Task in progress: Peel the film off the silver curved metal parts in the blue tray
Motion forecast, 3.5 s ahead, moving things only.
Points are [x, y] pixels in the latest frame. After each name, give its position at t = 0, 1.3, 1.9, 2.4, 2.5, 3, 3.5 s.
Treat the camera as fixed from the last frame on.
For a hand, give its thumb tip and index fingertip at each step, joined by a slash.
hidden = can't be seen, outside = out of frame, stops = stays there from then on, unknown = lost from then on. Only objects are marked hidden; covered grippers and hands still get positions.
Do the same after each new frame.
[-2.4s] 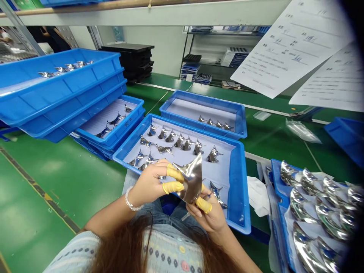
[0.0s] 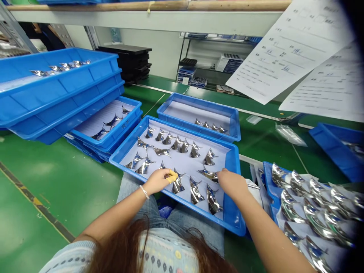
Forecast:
silver curved metal part: [162, 152] [176, 178] [186, 182] [185, 184] [180, 184] [175, 181] [180, 177]
left hand: [176, 178]/[178, 178] [170, 176]/[176, 177] [183, 194]/[179, 188] [181, 195]/[179, 194] [178, 186]/[172, 189] [172, 167]/[167, 175] [172, 165]/[172, 176]
right hand: [222, 177]/[218, 180] [177, 162]/[179, 161] [186, 196]/[183, 193] [188, 198]/[185, 196] [190, 197]/[182, 195] [187, 207]/[179, 209] [192, 201]/[186, 202]

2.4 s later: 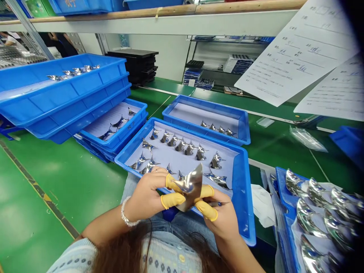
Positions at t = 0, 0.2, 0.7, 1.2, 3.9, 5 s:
silver curved metal part: [191, 187] [185, 187] [181, 184] [185, 180] [185, 162] [189, 163]
silver curved metal part: [148, 146] [148, 146] [148, 146] [148, 146] [170, 160] [182, 179]
left hand: [187, 199]/[184, 197] [184, 189]/[178, 191] [178, 169]/[172, 177] [177, 167]/[177, 179] [169, 165]/[170, 158] [179, 186]/[179, 180]
right hand: [194, 202]/[191, 199] [196, 201]/[188, 198] [193, 211]/[184, 213] [198, 205]/[192, 206] [187, 173]/[190, 160] [195, 189]/[196, 195]

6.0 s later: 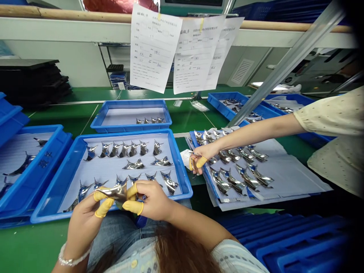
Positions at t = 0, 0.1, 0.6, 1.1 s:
silver curved metal part: [115, 193] [116, 193] [129, 194] [129, 195]
left hand: [114, 200]/[116, 193] [113, 200]/[115, 192] [118, 207]/[123, 201] [118, 212]/[123, 202]
right hand: [121, 208]/[130, 205] [122, 207]/[130, 204] [130, 205]/[136, 207] [132, 204]/[128, 204]

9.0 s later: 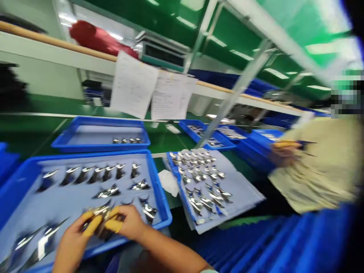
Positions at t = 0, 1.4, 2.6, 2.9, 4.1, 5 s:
silver curved metal part: [102, 218] outside outside outside outside [51, 269]
right hand: [100, 231]/[106, 226] [96, 253]/[86, 264] outside/[105, 263] outside/[104, 262] outside/[108, 263] [91, 271]/outside

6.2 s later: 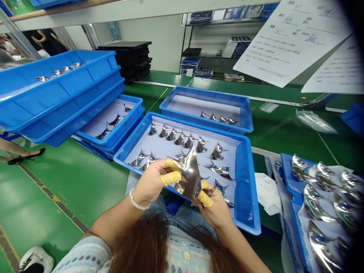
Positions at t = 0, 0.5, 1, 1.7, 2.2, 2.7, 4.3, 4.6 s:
silver curved metal part: [189, 174] [185, 169] [190, 164] [155, 145] [151, 145] stops
silver curved metal part: [217, 152] [217, 152] [217, 152] [217, 152] [218, 143] [193, 168] [210, 201] [208, 206]
left hand: [182, 176]/[182, 172] [180, 176]/[179, 173] [176, 169]/[177, 165] [156, 144]/[157, 144] [179, 162]/[181, 161] [187, 165]/[187, 165] [198, 205]/[195, 198] [195, 200]/[190, 197]
right hand: [197, 190]/[196, 197] [203, 181]/[197, 176] unknown

